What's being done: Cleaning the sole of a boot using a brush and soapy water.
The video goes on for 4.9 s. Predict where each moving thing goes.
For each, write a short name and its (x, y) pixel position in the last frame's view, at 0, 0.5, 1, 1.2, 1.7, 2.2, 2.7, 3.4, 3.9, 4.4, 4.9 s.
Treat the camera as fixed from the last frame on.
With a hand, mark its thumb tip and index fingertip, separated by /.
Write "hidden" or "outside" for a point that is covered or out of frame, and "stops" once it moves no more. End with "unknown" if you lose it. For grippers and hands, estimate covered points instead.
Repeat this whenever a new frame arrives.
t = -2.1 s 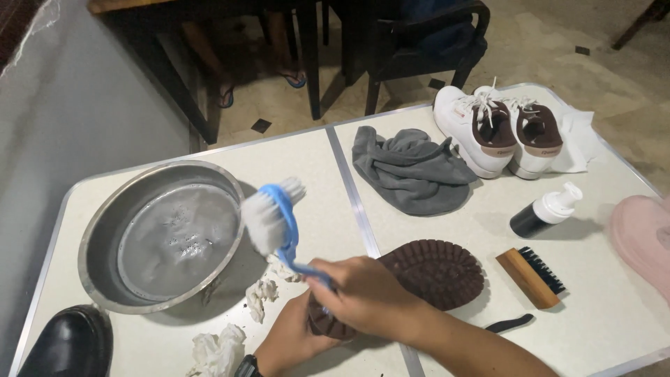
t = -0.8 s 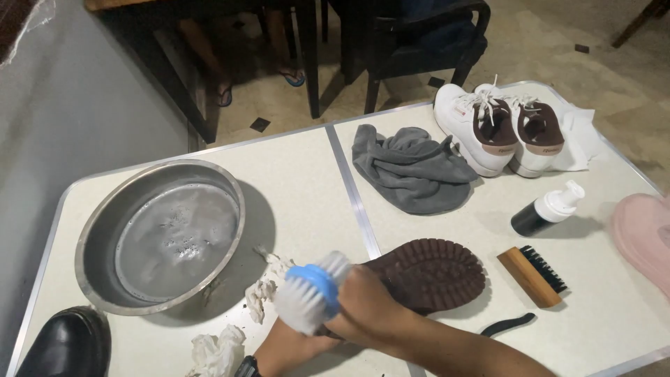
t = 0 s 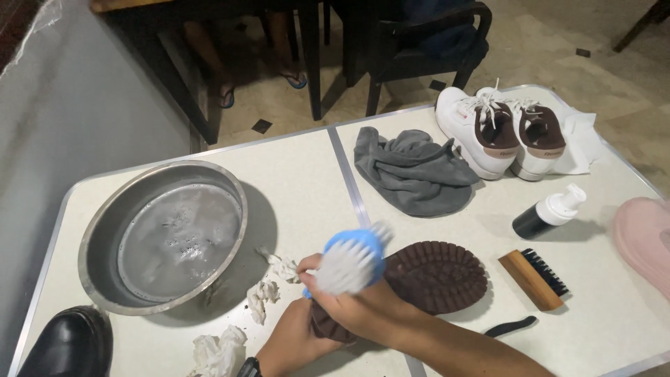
blue brush with white bristles: (344, 266) (289, 243) (294, 241) (313, 231) (315, 260) (276, 259) (263, 238) (268, 276) (281, 262) (258, 258) (255, 279)
left hand: (354, 337)/(348, 304) (353, 334)/(346, 294) (354, 337)/(348, 297) (353, 336)/(347, 296) (353, 337)/(345, 302) (351, 338)/(342, 317) (353, 337)/(345, 300) (351, 338)/(341, 316) (351, 338)/(343, 310) (351, 337)/(344, 310) (353, 338)/(343, 320)
right hand: (312, 271)/(304, 269) (331, 269)/(325, 256) (330, 272)/(325, 264) (328, 268)/(323, 265) (321, 279)/(315, 271) (321, 291)/(315, 283) (334, 278)/(328, 274) (319, 293)/(304, 283) (322, 297)/(317, 291) (324, 292)/(321, 289) (320, 301)/(314, 299)

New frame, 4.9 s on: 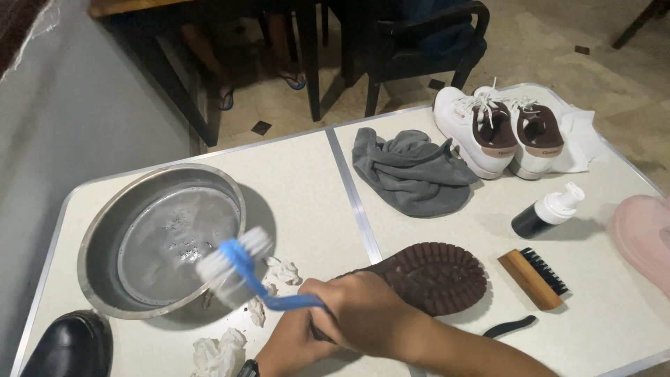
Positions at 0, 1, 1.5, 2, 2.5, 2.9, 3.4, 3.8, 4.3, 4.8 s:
blue brush with white bristles: (252, 283) (421, 337) (389, 281) (395, 265) (411, 297) (394, 275) (417, 277) (416, 293) (432, 335) (430, 321)
boot with dark brown treaded sole: (403, 287) (400, 286) (397, 299) (398, 296) stops
left hand: (351, 341)/(341, 322) (347, 346)/(343, 294) (349, 349)/(348, 293) (349, 344)/(345, 293) (352, 342)/(346, 293) (353, 341)/(347, 292) (353, 342)/(346, 290) (353, 341)/(346, 293) stops
right hand: (317, 304)/(311, 302) (331, 327)/(336, 323) (331, 320)/(342, 327) (344, 313)/(348, 325) (352, 303)/(354, 311) (357, 306)/(360, 316) (363, 294)/(368, 308) (357, 300)/(360, 309) (349, 298)/(353, 309) (344, 312)/(346, 323)

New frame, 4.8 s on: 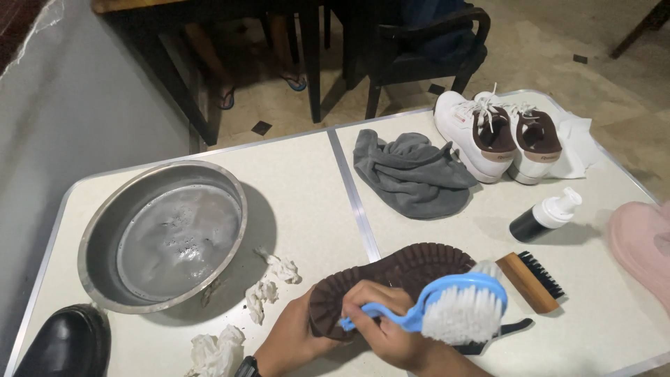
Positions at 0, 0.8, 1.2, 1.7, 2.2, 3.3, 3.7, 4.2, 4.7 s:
blue brush with white bristles: (431, 314) (424, 316) (434, 340) (426, 355) (417, 361) (430, 342) (421, 345) (425, 334) (403, 335)
right hand: (347, 305)/(348, 316) (342, 317)/(342, 327) (337, 313)/(339, 322) (341, 306)/(344, 310) (330, 323)/(336, 326) (327, 315)/(330, 317) (331, 307)/(334, 310) (327, 303)/(330, 308) (330, 301)/(332, 306)

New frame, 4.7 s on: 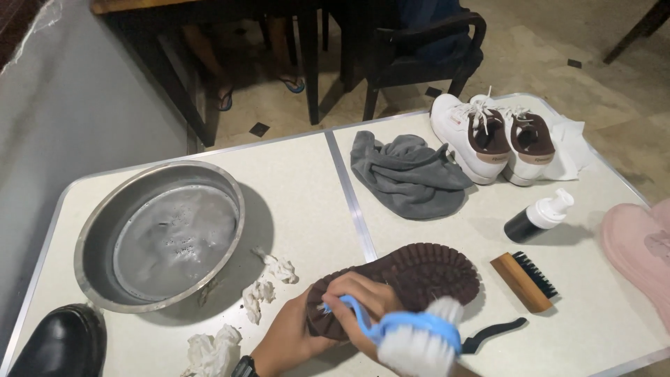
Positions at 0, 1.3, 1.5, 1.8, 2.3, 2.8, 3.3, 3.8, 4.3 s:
blue brush with white bristles: (398, 332) (355, 252) (363, 282) (376, 300) (366, 267) (376, 247) (381, 270) (382, 322) (357, 264)
left hand: (347, 332)/(342, 294) (347, 338)/(341, 273) (347, 337)/(341, 304) (347, 336)/(339, 309) (350, 335)/(342, 288) (352, 335)/(345, 273) (347, 333)/(344, 296) (349, 335)/(344, 299) (348, 336)/(344, 284)
right hand: (326, 299)/(328, 303) (320, 283)/(323, 281) (322, 285)/(326, 293) (312, 282)/(317, 292) (323, 276)/(330, 286) (329, 274)/(332, 284) (323, 277)/(326, 284) (315, 284)/(319, 292) (317, 287)/(321, 291)

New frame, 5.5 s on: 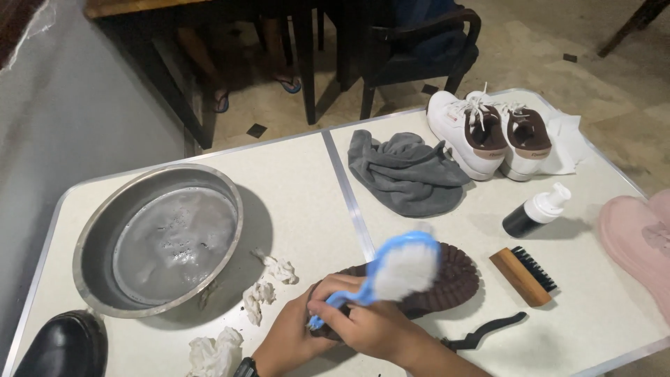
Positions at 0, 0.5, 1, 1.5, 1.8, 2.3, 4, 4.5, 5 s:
blue brush with white bristles: (383, 279) (329, 276) (331, 296) (355, 304) (348, 310) (354, 303) (357, 274) (357, 270) (383, 279)
left hand: (348, 336)/(344, 291) (342, 334)/(334, 323) (347, 336)/(342, 303) (352, 340)/(344, 277) (346, 337)/(341, 280) (353, 338)/(348, 278) (351, 335)/(345, 290) (352, 333)/(344, 282) (351, 333)/(344, 283)
right hand: (315, 302)/(318, 308) (323, 305)/(327, 314) (352, 307)/(363, 313) (333, 300)/(342, 291) (324, 345)/(326, 337) (324, 311)/(336, 320) (345, 292)/(382, 304) (343, 316)/(362, 327) (337, 288)/(347, 295)

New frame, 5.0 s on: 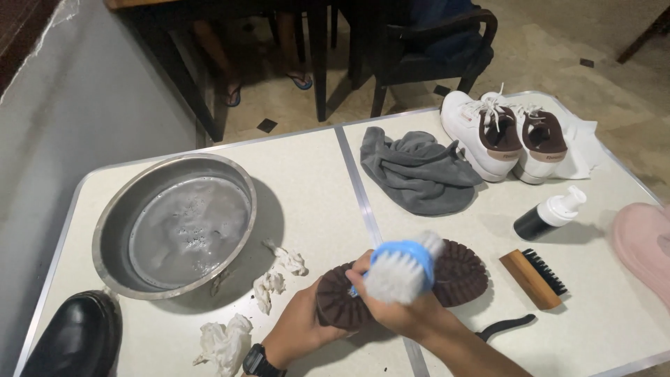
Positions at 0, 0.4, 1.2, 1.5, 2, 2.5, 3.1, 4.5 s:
blue brush with white bristles: (393, 274) (397, 269) (395, 255) (353, 298) (327, 235) (329, 248) (417, 293) (406, 288)
left hand: (359, 326)/(353, 278) (358, 325)/(354, 279) (357, 328)/(351, 284) (357, 328)/(350, 300) (357, 329)/(350, 288) stops
right hand: (346, 281)/(356, 289) (342, 286)/(345, 295) (340, 281)/(342, 288) (324, 280)/(330, 288) (322, 276)/(334, 282) (327, 271)/(348, 278) (336, 287)/(331, 279) (330, 272)/(326, 270)

